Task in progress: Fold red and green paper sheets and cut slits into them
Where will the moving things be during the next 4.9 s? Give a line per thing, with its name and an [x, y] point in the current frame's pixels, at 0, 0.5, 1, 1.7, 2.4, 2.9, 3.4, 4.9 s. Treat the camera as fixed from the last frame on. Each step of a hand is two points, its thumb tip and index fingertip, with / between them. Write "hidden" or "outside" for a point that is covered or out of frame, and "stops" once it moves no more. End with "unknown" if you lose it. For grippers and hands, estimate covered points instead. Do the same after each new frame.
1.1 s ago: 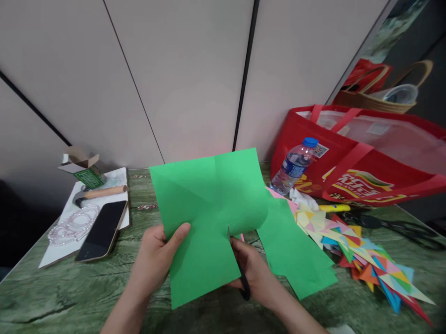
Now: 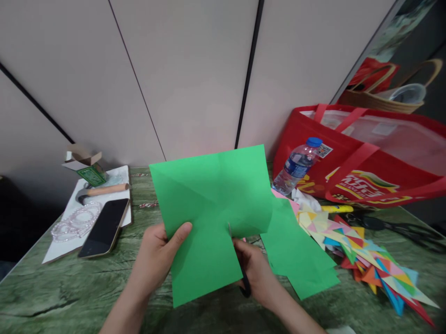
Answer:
green paper sheet: [210, 217] [210, 217] [211, 217] [209, 228] [209, 229] [209, 229] [208, 228] [208, 232]
right hand: [215, 277]/[218, 258] [219, 262]/[219, 259] [225, 251]/[223, 261] [215, 274]/[213, 255] [223, 252]/[214, 248] [217, 275]/[214, 248] [217, 269]/[215, 250] [221, 260]/[215, 254]

